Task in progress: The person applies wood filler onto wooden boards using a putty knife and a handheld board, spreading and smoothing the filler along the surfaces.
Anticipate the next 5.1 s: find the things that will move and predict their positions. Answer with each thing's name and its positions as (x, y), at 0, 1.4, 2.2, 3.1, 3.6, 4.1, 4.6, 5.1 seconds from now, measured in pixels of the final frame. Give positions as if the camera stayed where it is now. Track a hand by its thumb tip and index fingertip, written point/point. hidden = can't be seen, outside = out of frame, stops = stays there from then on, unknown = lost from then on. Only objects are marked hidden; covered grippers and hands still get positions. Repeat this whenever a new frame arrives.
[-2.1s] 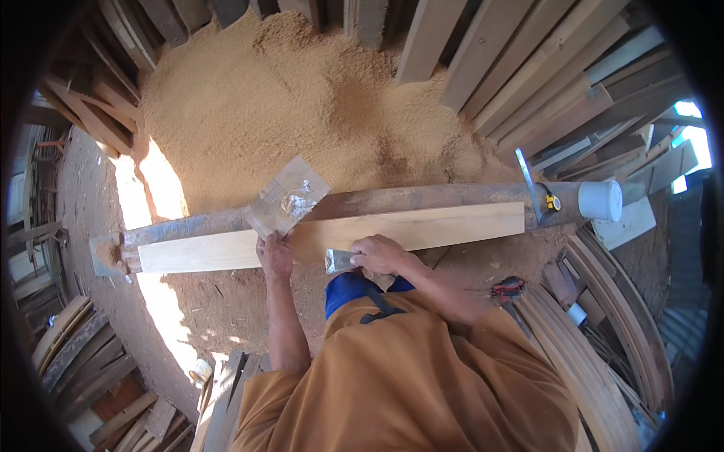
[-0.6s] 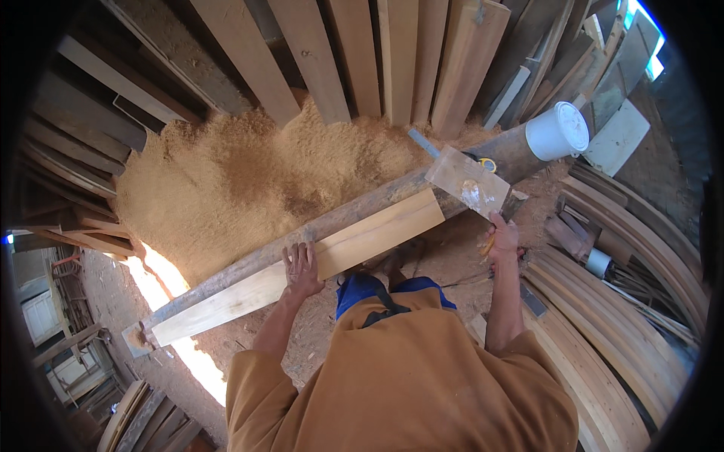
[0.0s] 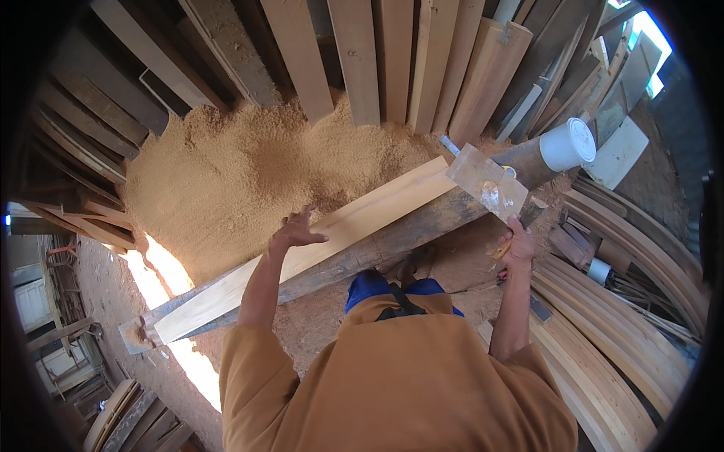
long pale wooden plank: (303, 251) (286, 246) (284, 272) (290, 269) stops
flat rectangular filler mixing board: (488, 183) (458, 177) (422, 169) (328, 267) (211, 288) (191, 281) (203, 282) (205, 285)
putty knife with wooden handle: (519, 228) (499, 230) (469, 211) (388, 253) (377, 240) (319, 284) (286, 299) (281, 302)
left hand: (325, 243)/(311, 203) (282, 266)/(266, 235) (310, 286)/(294, 255) (291, 290)/(302, 281) (220, 317)/(217, 307) (200, 305)/(198, 298) (205, 309)/(204, 297) (207, 313)/(204, 298)
right hand: (511, 215)/(513, 218) (489, 215)/(492, 214) (458, 197)/(460, 201) (373, 261)/(378, 258) (382, 252)/(380, 231) (321, 296)/(322, 275) (288, 311)/(288, 290) (278, 317)/(283, 300)

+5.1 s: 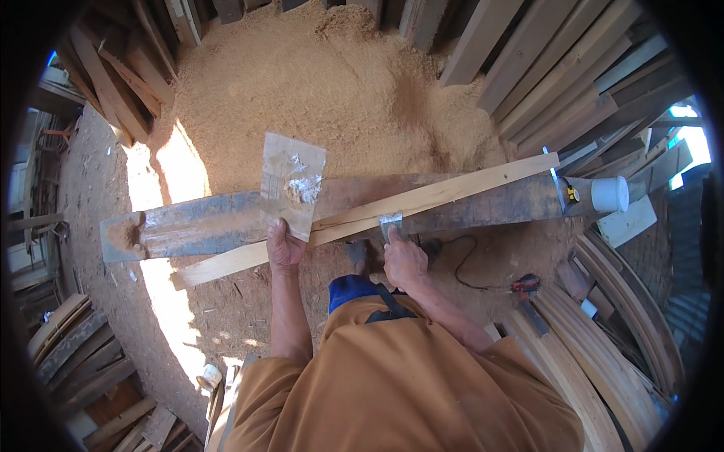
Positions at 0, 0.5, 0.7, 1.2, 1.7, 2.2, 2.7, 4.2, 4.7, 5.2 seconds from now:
flat rectangular filler mixing board: (292, 185) (297, 180) (299, 179) (301, 179) (300, 178) (301, 176) (309, 179) stops
putty knife with wooden handle: (394, 233) (410, 236) (405, 233) (404, 221) (399, 225) (406, 225) (390, 229) (431, 224) (425, 223) (405, 241)
left hand: (280, 222)/(277, 203) (282, 216)/(280, 198) (283, 215)/(282, 197) (284, 215)/(285, 195) (286, 216)/(285, 196) (286, 212)/(285, 195) stops
right hand: (387, 249)/(393, 232) (409, 251)/(415, 223) (407, 251)/(412, 224) (409, 242)/(405, 217) (396, 247)/(396, 226) (404, 241)/(405, 224) (385, 247)/(387, 229) (429, 234)/(428, 213) (423, 233)/(421, 216) (408, 251)/(405, 230)

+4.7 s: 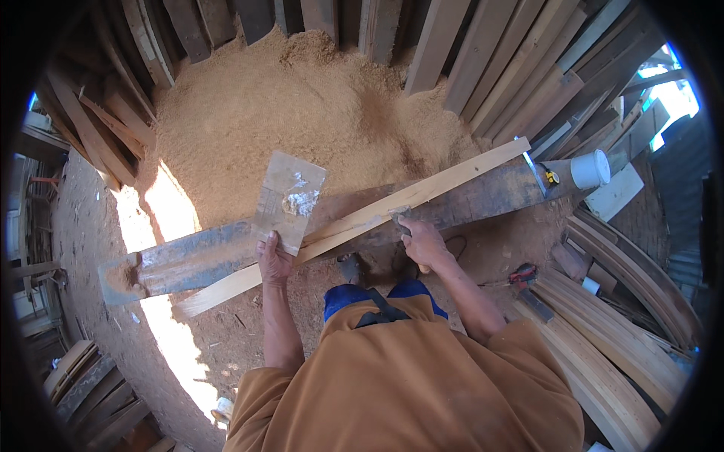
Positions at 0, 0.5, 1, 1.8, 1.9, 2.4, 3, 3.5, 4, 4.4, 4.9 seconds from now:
long pale wooden plank: (355, 224) (355, 224) (355, 224) (348, 223) (354, 218) (365, 226) (358, 223) (331, 232) stops
flat rectangular filler mixing board: (288, 202) (290, 202) (293, 209) (223, 237) (229, 236) (234, 246) (252, 219) (266, 207) (287, 217) (289, 219) (246, 197)
putty knife with wooden handle: (406, 228) (390, 248) (356, 213) (374, 212) (379, 206) (386, 210) (423, 204) (391, 253) (310, 235) (307, 229) (338, 243)
left hand: (274, 233)/(273, 222) (274, 232)/(272, 221) (278, 237)/(276, 230) (226, 270)/(221, 260) (230, 269)/(225, 258) (238, 274)/(233, 264) (249, 250)/(243, 240) (246, 231)/(245, 224) (263, 233)/(268, 234) (268, 233)/(275, 239) (231, 221)/(234, 222)
right hand: (406, 238)/(402, 222) (394, 258)/(389, 238) (375, 226)/(364, 210) (383, 233)/(386, 196) (390, 219)/(389, 187) (407, 223)/(396, 198) (430, 219)/(431, 192) (392, 261)/(394, 241) (326, 252)/(321, 237) (322, 249)/(315, 239) (347, 258)/(346, 245)

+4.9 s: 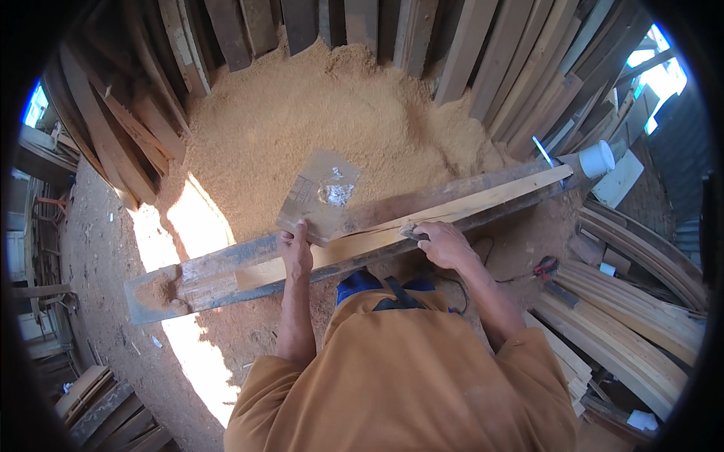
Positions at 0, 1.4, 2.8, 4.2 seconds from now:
putty knife with wooden handle: (415, 234) (406, 249) (416, 240) (423, 243)
left hand: (302, 221)/(305, 222) (299, 238)/(305, 239) stops
right hand: (426, 247)/(421, 236) (413, 260)/(412, 256) (416, 256)/(416, 243) (427, 256)/(426, 245)

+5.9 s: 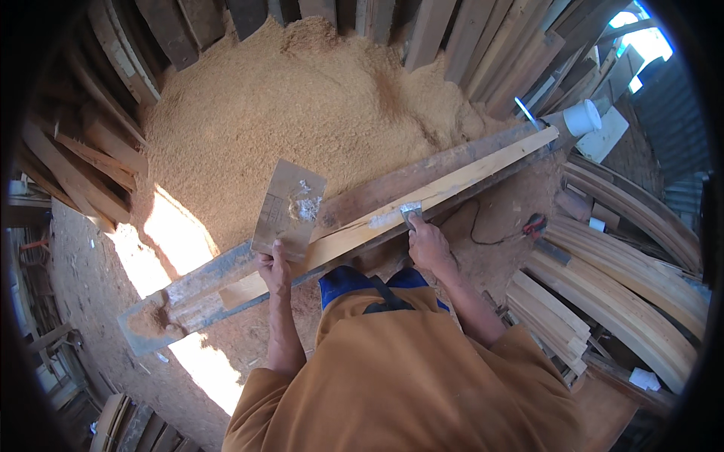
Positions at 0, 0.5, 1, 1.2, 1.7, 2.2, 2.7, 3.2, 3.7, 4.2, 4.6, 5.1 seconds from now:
flat rectangular filler mixing board: (290, 210) (290, 210) (290, 211) (290, 212) (288, 212) (321, 217) (338, 214) (345, 215) (306, 213) stops
putty knife with wooden handle: (413, 218) (418, 215) (423, 215) (426, 223) (433, 219) (383, 214) (364, 217) (378, 223) (448, 214) (426, 214) (426, 206) (438, 205)
left hand: (276, 242)/(280, 241) (277, 241)/(282, 240) (278, 243)/(281, 240) (276, 243)/(280, 241) (276, 243)/(280, 244) (293, 237)/(297, 236) (319, 234)/(323, 236) (324, 232)/(330, 235) (284, 239)/(287, 239) stops
right hand: (413, 234)/(413, 216) (424, 231)/(420, 221) (426, 228)/(424, 214) (433, 234)/(428, 222) (437, 231)/(435, 215) (404, 228)/(394, 212) (387, 231)/(377, 223) (402, 231)/(400, 229) (451, 228)/(447, 218) (429, 231)/(428, 224) (437, 221)/(432, 212) (447, 220)/(444, 213)

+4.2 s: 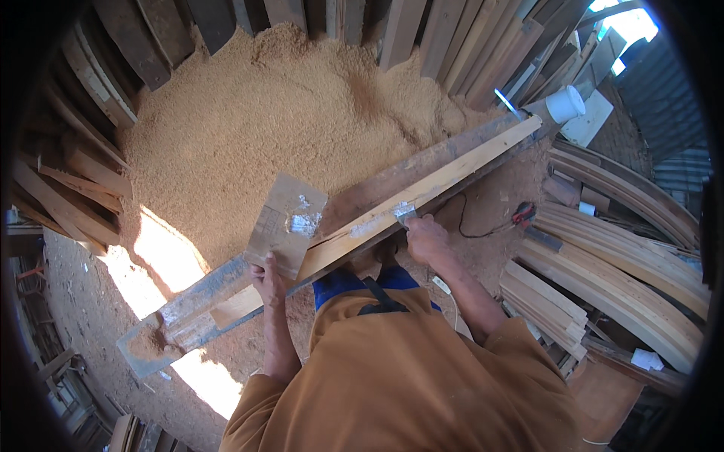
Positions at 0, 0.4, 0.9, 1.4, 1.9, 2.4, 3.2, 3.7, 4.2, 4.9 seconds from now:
putty knife with wooden handle: (407, 217) (407, 209) (419, 207) (418, 210) (415, 207) (404, 226) (393, 219) (385, 227) (380, 227) (425, 206)
right hand: (411, 235)/(411, 227) (419, 224)/(414, 214) (430, 221)/(426, 215) (426, 225)/(423, 218) (427, 220)/(422, 216) (413, 237)/(411, 232) (403, 236)/(400, 231) (391, 246)/(389, 240) (394, 242)/(389, 237) (427, 220)/(427, 209)

